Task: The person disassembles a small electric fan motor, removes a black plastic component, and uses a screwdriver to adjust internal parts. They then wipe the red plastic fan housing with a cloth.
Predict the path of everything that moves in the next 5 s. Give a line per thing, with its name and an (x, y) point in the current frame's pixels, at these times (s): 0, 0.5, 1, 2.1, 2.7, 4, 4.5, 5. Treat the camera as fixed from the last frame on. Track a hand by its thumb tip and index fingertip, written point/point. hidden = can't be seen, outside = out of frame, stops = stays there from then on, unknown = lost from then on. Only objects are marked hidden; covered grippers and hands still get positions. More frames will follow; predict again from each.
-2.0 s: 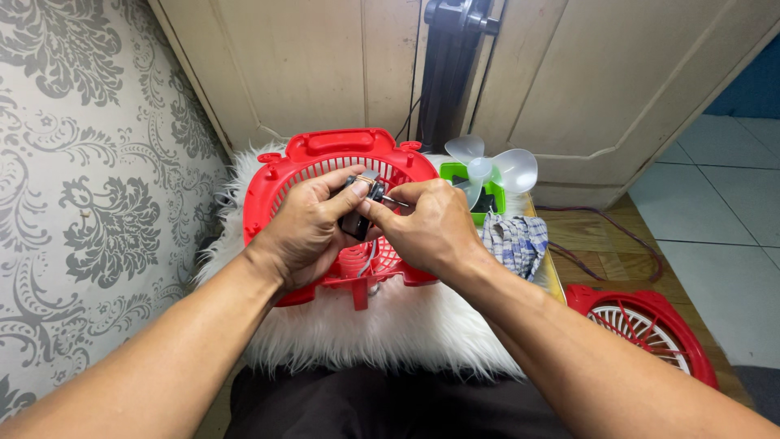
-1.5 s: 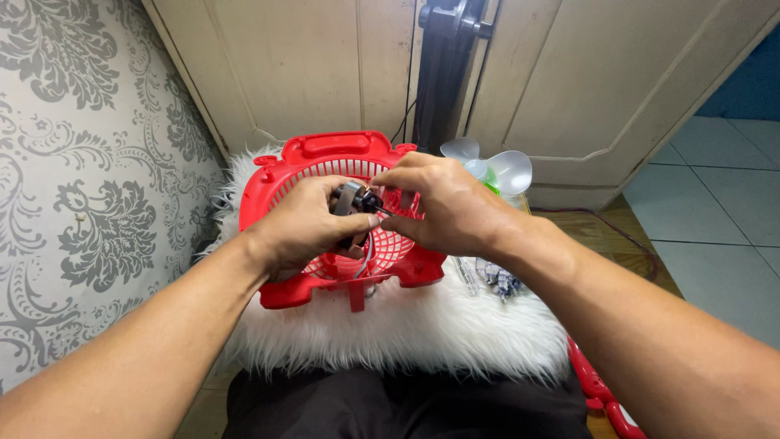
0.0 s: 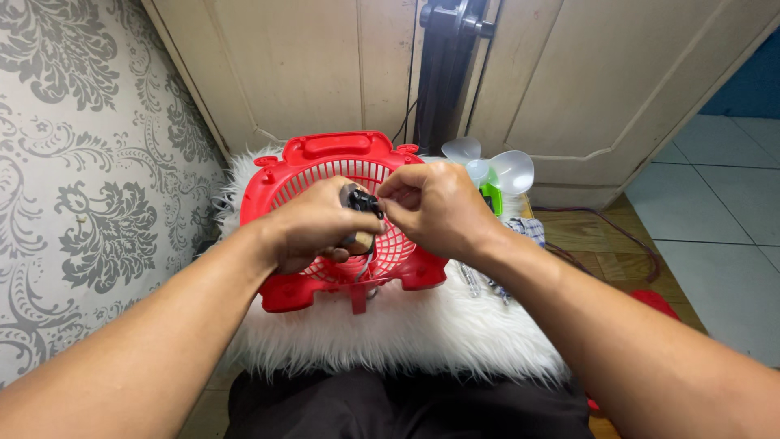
small electric fan motor: (360, 217) (356, 216) (359, 220) (357, 210) (353, 209) (348, 208) (332, 202) (334, 201)
clear-handled screwdriver: (469, 279) hidden hidden hidden hidden hidden (478, 197) (406, 201)
left hand: (386, 228)/(375, 225) (354, 171)/(360, 211) (352, 177)/(354, 219) (361, 196)/(373, 174) (358, 194)/(372, 175) (337, 177)/(360, 190) (346, 187)/(353, 194) (354, 191)/(350, 195)
right hand: (386, 206)/(386, 198) (345, 242)/(370, 189) (351, 233)/(377, 190) (435, 154)/(420, 206) (409, 180)/(407, 199) (461, 262)/(476, 259) (479, 217)/(474, 213) (414, 210)/(411, 195)

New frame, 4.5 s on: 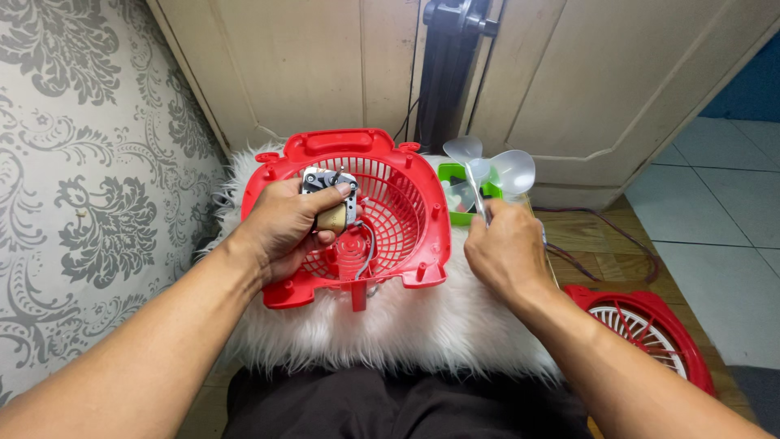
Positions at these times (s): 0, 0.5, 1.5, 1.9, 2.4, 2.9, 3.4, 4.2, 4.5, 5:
small electric fan motor: (329, 200) (331, 198) (327, 198) (331, 198) (340, 197) (340, 191) (338, 203) (346, 210) (349, 213) (353, 216)
clear-handled screwdriver: (477, 195) (403, 199) (399, 204) (397, 207) (394, 207) (393, 203) (398, 201) (397, 202) (393, 203) (384, 212)
left hand: (344, 185)/(350, 192) (352, 189)/(347, 192) (353, 198)/(339, 177) (357, 199)/(341, 181) (363, 207)/(352, 181) (366, 198)/(357, 173) (361, 208)/(350, 213) (365, 217)/(355, 226) (369, 216)/(359, 220) (364, 229)/(352, 215)
right hand: (477, 215)/(472, 211) (412, 208)/(409, 193) (406, 213)/(404, 197) (404, 215)/(404, 203) (400, 218)/(408, 220) (399, 204)/(403, 209) (381, 203)/(379, 190) (386, 210)/(375, 192) (390, 211)/(379, 197) (389, 219)/(388, 216)

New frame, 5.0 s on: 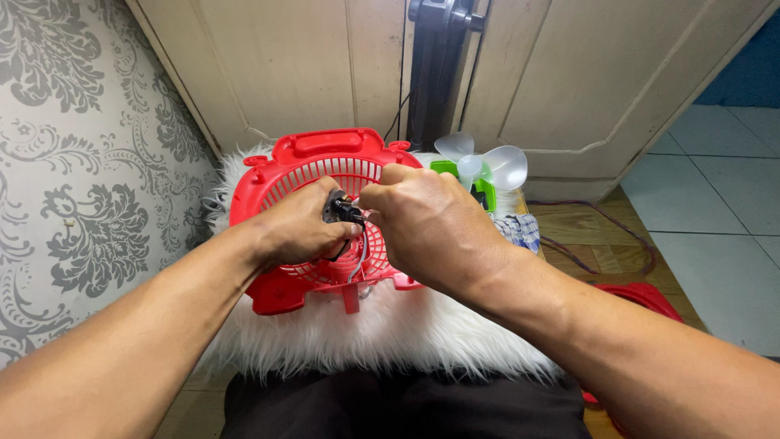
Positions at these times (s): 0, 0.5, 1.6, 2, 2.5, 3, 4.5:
small electric fan motor: (341, 217) (335, 200) (321, 204) (331, 212) (335, 197) (355, 200) (354, 217)
clear-handled screwdriver: (369, 212) (385, 199) (460, 277) stops
left hand: (353, 230)/(341, 216) (356, 213)/(338, 223) (329, 177)/(337, 191) (335, 188)/(349, 193) (301, 139)/(343, 182) (278, 178)/(288, 191) (335, 281)/(335, 261)
right hand: (376, 219)/(375, 216) (369, 207)/(364, 189) (377, 194)/(377, 170) (331, 260)/(323, 185) (330, 244)/(331, 186) (341, 239)/(344, 211) (349, 253)/(351, 222)

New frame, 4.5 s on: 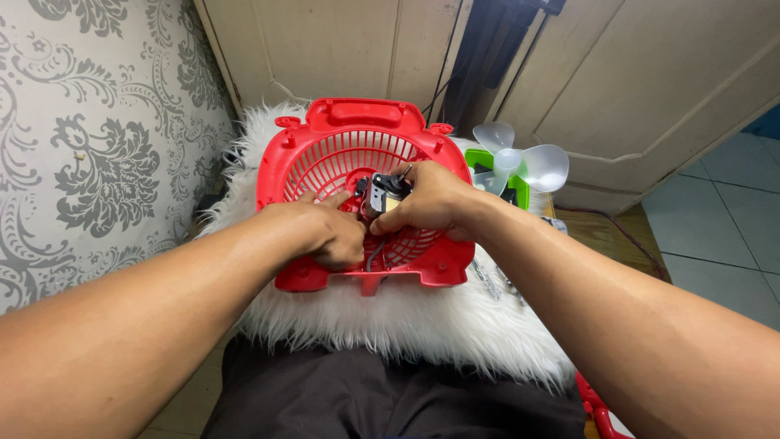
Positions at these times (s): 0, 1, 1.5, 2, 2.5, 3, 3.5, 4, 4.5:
small electric fan motor: (386, 196) (365, 207) (366, 208) (372, 220) (362, 222) (364, 221) (367, 222) (367, 224) (372, 228)
left hand: (353, 258)/(353, 237) (328, 189)/(341, 191) (348, 223)/(349, 172) (360, 252)/(360, 210) (355, 253)/(358, 204) (361, 254)/(356, 202) (363, 253)/(365, 203) (367, 259)/(357, 189) (366, 265)/(362, 212)
right hand: (377, 234)/(380, 201) (360, 243)/(376, 199) (361, 251)/(367, 194) (432, 176)/(431, 155) (433, 188)/(429, 173) (429, 191)/(428, 179) (422, 194)/(416, 182) (395, 184)/(377, 184) (388, 182)/(374, 178)

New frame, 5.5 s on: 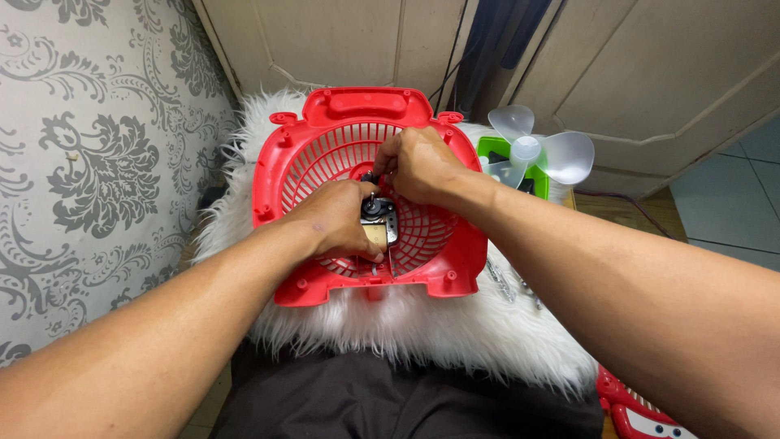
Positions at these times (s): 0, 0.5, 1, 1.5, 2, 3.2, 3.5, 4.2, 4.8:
left hand: (375, 261)/(375, 198) (377, 261)/(369, 184) (372, 261)/(374, 190) (341, 250)/(331, 187) (350, 246)/(337, 163) (351, 251)/(342, 211) (349, 253)/(345, 205) (362, 256)/(349, 189) (355, 247)/(347, 206)
right hand: (395, 174)/(382, 170) (396, 178)/(379, 157) (400, 191)/(381, 187) (407, 237)/(395, 187) (399, 238)/(385, 210) (398, 237)/(387, 210) (404, 226)/(391, 205) (394, 246)/(382, 206) (390, 241)/(386, 216)

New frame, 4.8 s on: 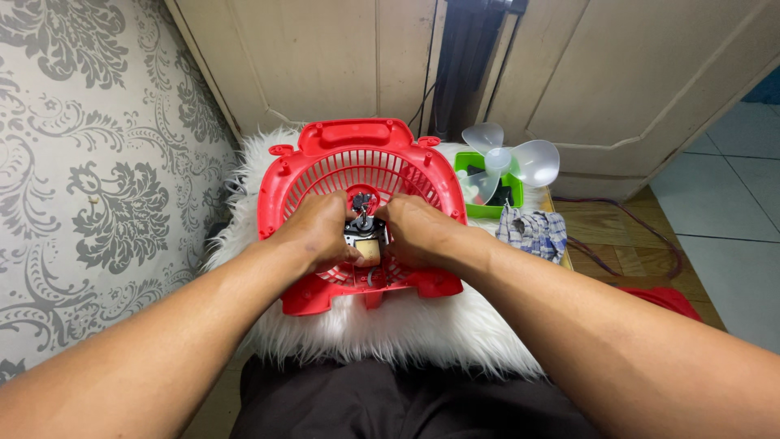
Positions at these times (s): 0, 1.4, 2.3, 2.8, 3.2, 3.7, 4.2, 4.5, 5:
red fan housing with grille: (362, 216) (372, 212) (352, 213) (344, 214) (348, 213) (356, 217) stops
red plastic motor cover: hidden hidden hidden hidden hidden (464, 109) (377, 152) (353, 161) (353, 159)
blue and white checked cloth: (533, 234) (533, 234) (533, 234) (533, 234) (533, 234) (533, 234) (533, 234) (533, 234) (564, 262)
left hand: (355, 260)/(345, 224) (294, 196)/(262, 179) (341, 214)/(299, 157) (361, 319)/(358, 228) (364, 317)/(360, 232) (388, 229)/(350, 185) (333, 103)/(387, 113) (315, 115)/(376, 124) (310, 116)/(363, 114)
right hand: (386, 251)/(381, 230) (458, 208)/(455, 208) (457, 184)/(454, 197) (429, 219)/(430, 193) (426, 211)/(431, 190) (479, 127)/(472, 128) (428, 155)/(424, 149) (481, 235)/(551, 196) (522, 219)/(536, 208)

